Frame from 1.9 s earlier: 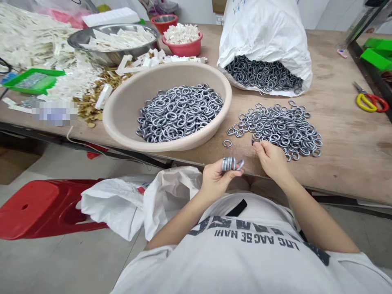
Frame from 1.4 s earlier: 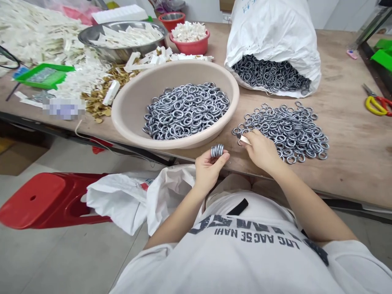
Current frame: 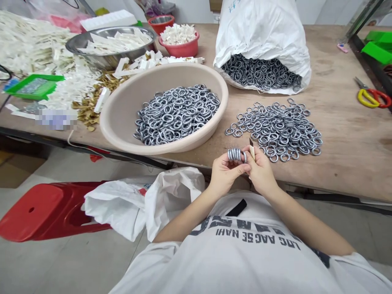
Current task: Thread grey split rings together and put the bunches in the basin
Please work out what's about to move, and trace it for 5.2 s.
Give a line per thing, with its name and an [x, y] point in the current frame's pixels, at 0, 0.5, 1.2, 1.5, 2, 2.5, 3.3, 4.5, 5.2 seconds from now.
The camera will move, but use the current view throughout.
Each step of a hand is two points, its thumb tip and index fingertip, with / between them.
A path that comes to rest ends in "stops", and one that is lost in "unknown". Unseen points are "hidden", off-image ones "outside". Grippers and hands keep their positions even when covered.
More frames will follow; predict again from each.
small white-handled blade: [252, 150] [249, 148] [251, 148] [234, 149] [196, 73] [254, 137] [255, 151] [255, 145] [254, 158]
bunch of grey rings: [236, 155] [232, 158] [234, 166] [229, 152] hidden hidden hidden hidden hidden
bunch of grey rings: hidden hidden hidden hidden hidden hidden [247, 150] [240, 147] [243, 154]
left hand: [250, 167]/[244, 159] [240, 164]/[239, 167] [241, 172]/[242, 173] [235, 168]/[236, 168] [182, 131]/[186, 120] [235, 141]/[241, 139] [250, 161]/[248, 163] [242, 151]/[241, 151] [247, 160]/[246, 164]
right hand: [244, 152]/[242, 154] [247, 153]/[245, 159] [252, 153]/[251, 161] [216, 156]/[216, 152] [178, 80]/[194, 78] [255, 138]/[253, 139] [245, 153]/[244, 151] [254, 149]/[252, 150] [253, 160]/[256, 166]

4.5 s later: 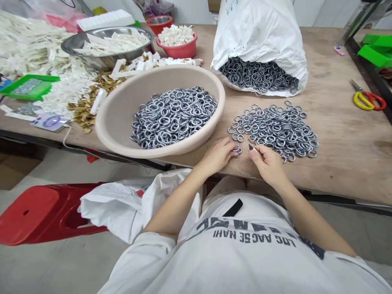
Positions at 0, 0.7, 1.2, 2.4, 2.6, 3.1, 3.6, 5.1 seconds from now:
small white-handled blade: [252, 148] [250, 161] [249, 142] [243, 163] [242, 164] [234, 137] [251, 152] [250, 137]
bunch of grey rings: [236, 149] [239, 158] [230, 156] [231, 157] [232, 158] [213, 155] [231, 156] [219, 154]
left hand: [238, 153]/[238, 153] [243, 164]/[243, 167] [232, 163]/[236, 168] [236, 163]/[235, 163] [236, 163]/[236, 163] [219, 161]/[219, 162] [233, 159]/[237, 160] [224, 158]/[227, 157]
right hand: [250, 152]/[249, 152] [249, 164]/[252, 169] [244, 144]/[247, 145] [242, 167]/[246, 172] [239, 170]/[247, 176] [230, 142]/[235, 136] [243, 154]/[242, 157] [243, 140]/[246, 145]

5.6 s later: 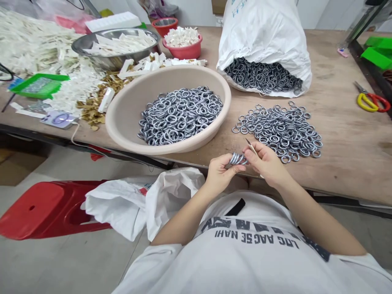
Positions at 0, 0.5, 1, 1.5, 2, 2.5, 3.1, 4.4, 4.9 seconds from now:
small white-handled blade: [252, 149] [244, 165] [245, 132] [248, 144] [253, 151] [244, 161] [246, 131] [251, 162] [254, 130]
bunch of grey rings: [238, 159] [233, 160] [220, 155] [221, 149] [233, 157] [232, 156] [219, 154] [238, 157] [230, 155]
left hand: [246, 168]/[242, 167] [244, 170]/[237, 167] [227, 161]/[227, 162] [231, 158]/[230, 152] [239, 164]/[240, 160] [239, 164]/[238, 161] [226, 156]/[225, 155] [245, 165]/[245, 161] [238, 164]/[237, 160]
right hand: [244, 152]/[244, 153] [245, 168]/[247, 173] [239, 137]/[244, 134] [242, 148]/[244, 154] [245, 153]/[245, 155] [244, 162]/[249, 170] [244, 135]/[245, 138] [247, 167]/[254, 172] [248, 133]/[254, 130]

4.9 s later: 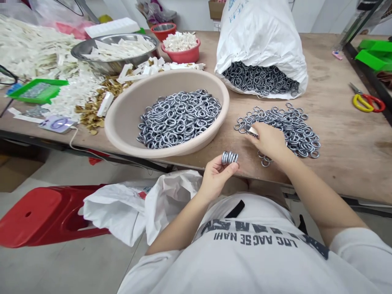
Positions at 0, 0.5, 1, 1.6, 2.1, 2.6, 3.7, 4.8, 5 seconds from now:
small white-handled blade: [253, 132] [260, 136] [258, 156] [248, 162] [247, 152] [182, 83] [244, 111] [288, 166] [315, 199]
bunch of grey rings: [230, 158] [227, 150] [240, 155] [237, 154] [232, 155] [161, 97] hidden hidden hidden
left hand: [237, 167]/[237, 162] [234, 152]/[234, 152] [248, 162]/[248, 157] [246, 161]/[243, 158] [242, 166]/[241, 160] [155, 91]/[171, 104] unknown
right hand: [246, 136]/[252, 132] [254, 139]/[255, 143] [247, 159]/[248, 157] [247, 165]/[249, 171] [239, 152]/[237, 145] [155, 88]/[169, 94] [237, 104]/[240, 110] unknown

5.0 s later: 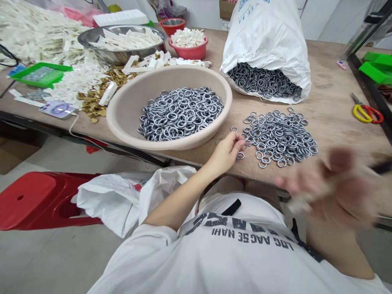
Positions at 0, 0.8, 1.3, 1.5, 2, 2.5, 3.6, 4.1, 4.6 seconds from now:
small white-handled blade: [306, 200] [247, 168] [241, 157] [252, 158] [252, 158] [242, 172] [243, 158] [249, 163] [244, 170]
bunch of grey rings: hidden [244, 163] [225, 157] [225, 157] [236, 165] [235, 166] [222, 155] [235, 165] [235, 163]
grey split ring: hidden [233, 150] [233, 150] [233, 150] [233, 150] [233, 150] [231, 159] hidden hidden
left hand: [243, 142]/[244, 144] [243, 169]/[242, 174] [227, 161]/[227, 165] [232, 163]/[232, 161] [241, 174]/[237, 174] [240, 175]/[236, 174] [226, 161]/[228, 159] [239, 173]/[240, 172] [236, 170]/[238, 169]
right hand: [310, 163]/[280, 140] [247, 171]/[254, 181] [244, 159]/[244, 157] [244, 158]/[245, 164] [241, 161]/[242, 163] [244, 175]/[247, 182] [236, 161]/[238, 162] [239, 168]/[239, 166] [240, 174]/[247, 179]

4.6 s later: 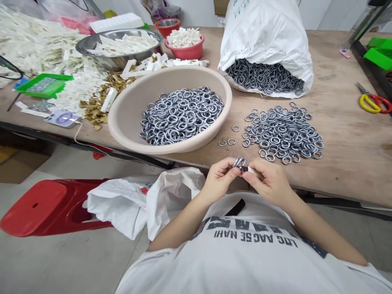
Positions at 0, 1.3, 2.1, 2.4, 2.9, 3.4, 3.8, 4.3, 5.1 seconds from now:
small white-handled blade: [249, 169] [250, 150] [240, 164] [242, 160] [223, 143] [251, 159] [242, 165] [240, 166] [240, 145]
bunch of grey rings: [239, 163] [228, 153] [229, 160] [231, 163] [200, 157] [232, 158] [229, 158] [229, 160] [217, 155]
grey split ring: [232, 141] [237, 154] hidden hidden hidden hidden hidden hidden hidden
grey split ring: [222, 143] [222, 143] [222, 143] [222, 143] [229, 152] [239, 164] hidden hidden hidden
grey split ring: [236, 128] [236, 128] [236, 128] [236, 128] [236, 128] [236, 128] [236, 128] [236, 128] [232, 150]
left hand: [240, 170]/[243, 169] [236, 158]/[236, 161] [233, 165]/[235, 168] [235, 172]/[235, 176] [204, 157]/[210, 160] [239, 165]/[239, 163] [237, 164]/[235, 164] [234, 167]/[234, 167] [225, 160]/[227, 157]
right hand: [245, 174]/[252, 178] [240, 152]/[241, 154] [242, 167]/[243, 175] [242, 161]/[245, 171] [225, 146]/[227, 143] [243, 161]/[243, 159] [241, 169]/[245, 173] [238, 170]/[244, 176] [238, 147]/[238, 150]

